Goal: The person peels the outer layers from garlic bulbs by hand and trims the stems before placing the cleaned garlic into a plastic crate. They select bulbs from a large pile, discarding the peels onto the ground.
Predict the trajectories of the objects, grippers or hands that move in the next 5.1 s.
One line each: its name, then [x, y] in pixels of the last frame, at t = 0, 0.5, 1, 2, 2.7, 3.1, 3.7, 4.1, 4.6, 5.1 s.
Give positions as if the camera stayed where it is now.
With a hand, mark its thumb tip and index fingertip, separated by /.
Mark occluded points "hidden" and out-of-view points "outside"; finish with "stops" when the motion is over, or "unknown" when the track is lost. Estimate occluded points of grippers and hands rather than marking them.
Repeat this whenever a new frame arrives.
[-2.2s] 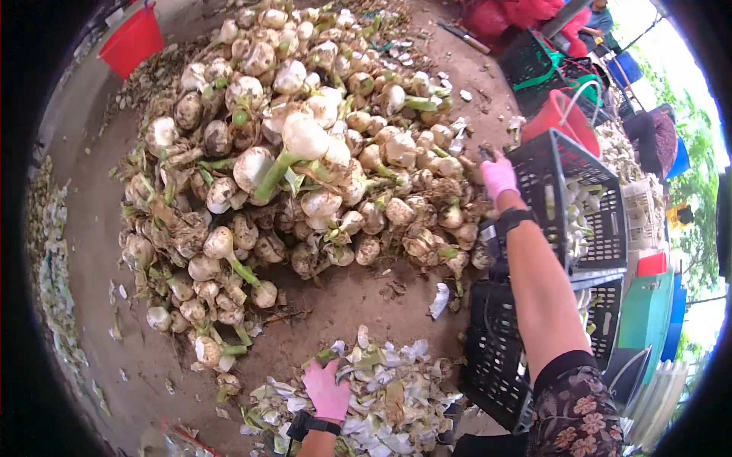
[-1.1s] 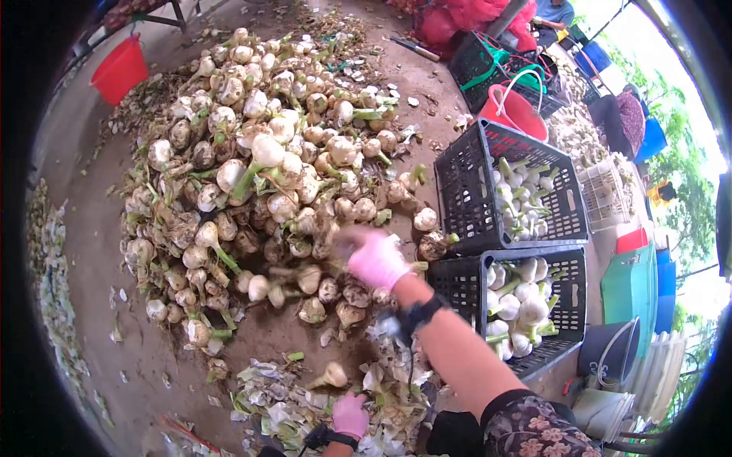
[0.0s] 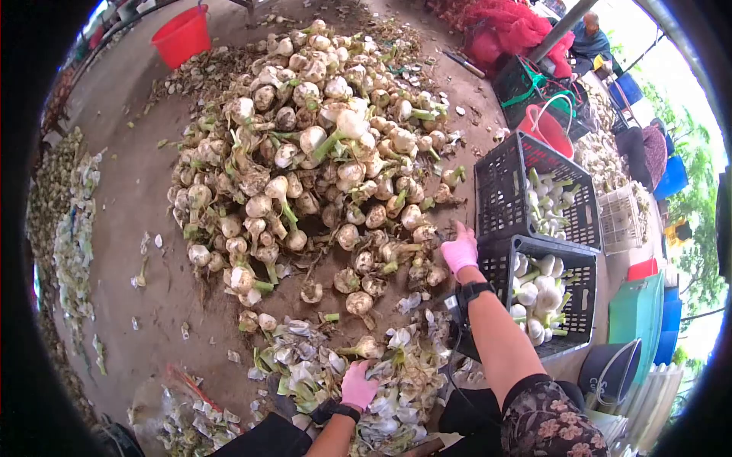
large garlic bulb with green stem: [359, 303] [334, 291] [355, 395] [349, 415] [390, 435] [380, 423] [382, 426] [380, 428] [378, 419] [392, 428]
small knife: hidden hidden hidden hidden hidden [429, 445] [416, 439] [418, 447] [420, 456] [419, 448]
left hand: [375, 379]/[371, 362] [346, 347]/[326, 329] [392, 447]/[336, 406] [341, 455]/[336, 422] outside/[383, 435] outside/[383, 434] outside/[382, 432] outside/[388, 439] [374, 454]/[381, 429] outside/[401, 443]
right hand: [447, 244]/[452, 223] [352, 291]/[343, 281] [388, 397]/[365, 381] [400, 431]/[391, 415] [426, 383]/[416, 366] [424, 444]/[409, 427] [416, 437]/[416, 428] [418, 412]/[405, 403] [424, 452]/[408, 449] [418, 404]/[412, 391]

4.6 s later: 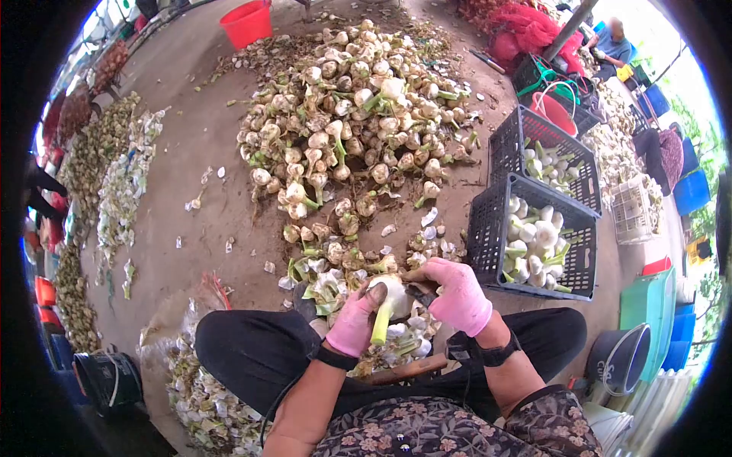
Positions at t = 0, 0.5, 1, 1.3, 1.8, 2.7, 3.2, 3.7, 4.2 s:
large garlic bulb with green stem: [389, 296] [400, 301] [399, 297] [407, 300] [407, 314] [370, 282] [543, 234] stops
left hand: [381, 287]/[390, 280] [388, 315]/[405, 280] [416, 319]/[402, 282] [422, 327]/[399, 267] [418, 330]/[397, 268] [369, 273]/[377, 265] [360, 271]/[355, 259] [364, 279]/[350, 265] [390, 296]/[373, 263]
right hand: [423, 290]/[410, 278] [424, 276]/[420, 263] [414, 294]/[406, 274] [425, 285]/[418, 273] [423, 288]/[413, 279] [402, 306]/[402, 273] [505, 248]/[500, 240] [391, 271]/[390, 258] [390, 274]/[393, 251]

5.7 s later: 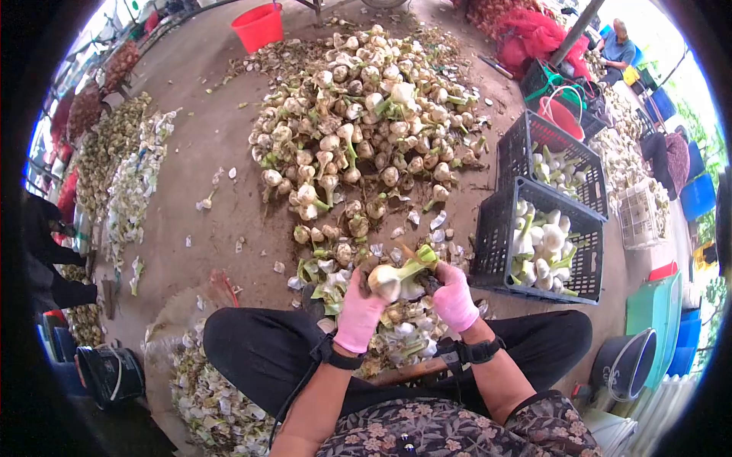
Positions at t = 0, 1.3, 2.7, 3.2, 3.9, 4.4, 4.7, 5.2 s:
garlic bulb with pale green stem: [384, 282] [397, 296] [403, 293] hidden hidden hidden hidden hidden
garlic bulb with long green stem: hidden hidden hidden [372, 251] [387, 269] [380, 279] stops
left hand: [387, 282]/[380, 265] [400, 295]/[404, 274] [417, 305]/[392, 263] [392, 287]/[387, 265] [388, 287]/[378, 255] [387, 290]/[374, 262] [366, 271]/[373, 260] [394, 289]/[385, 263]
right hand: [420, 284]/[412, 265] [418, 287]/[418, 275] [409, 313]/[405, 274] [456, 247]/[457, 235] [404, 255]/[399, 246] [401, 273]/[403, 263] [409, 272]/[410, 261] [423, 271]/[412, 254]

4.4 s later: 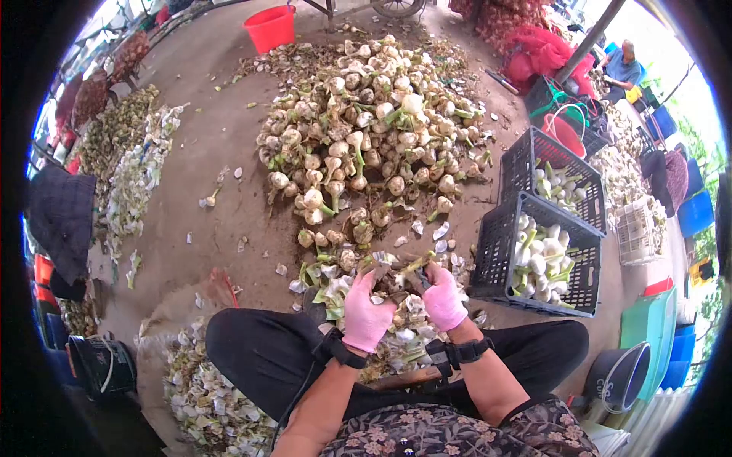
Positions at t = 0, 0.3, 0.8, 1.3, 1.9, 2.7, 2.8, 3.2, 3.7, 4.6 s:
garlic bulb with long green stem: [389, 284] [393, 285] [392, 283] [403, 281] [410, 290] [418, 300] [416, 298] [410, 289] [413, 293] hidden
small knife: [421, 280] [423, 281] [429, 288] [434, 296] [432, 290] [429, 281] [426, 277] hidden hidden hidden
left hand: [395, 296]/[383, 268] [376, 277]/[382, 266] [402, 295]/[393, 269] [408, 293]/[399, 269] [409, 300]/[406, 274] [404, 301]/[413, 288] [405, 306]/[414, 291] [414, 300]/[404, 272] [421, 309]/[407, 271] [393, 294]/[391, 279]
right hand: [409, 280]/[410, 271] [417, 279]/[418, 268] [429, 279]/[419, 262] [428, 288]/[424, 271] [439, 274]/[431, 257] [432, 276]/[429, 264] [430, 277]/[426, 267] [432, 289]/[429, 268] [449, 284]/[435, 263] [417, 254]/[415, 248]

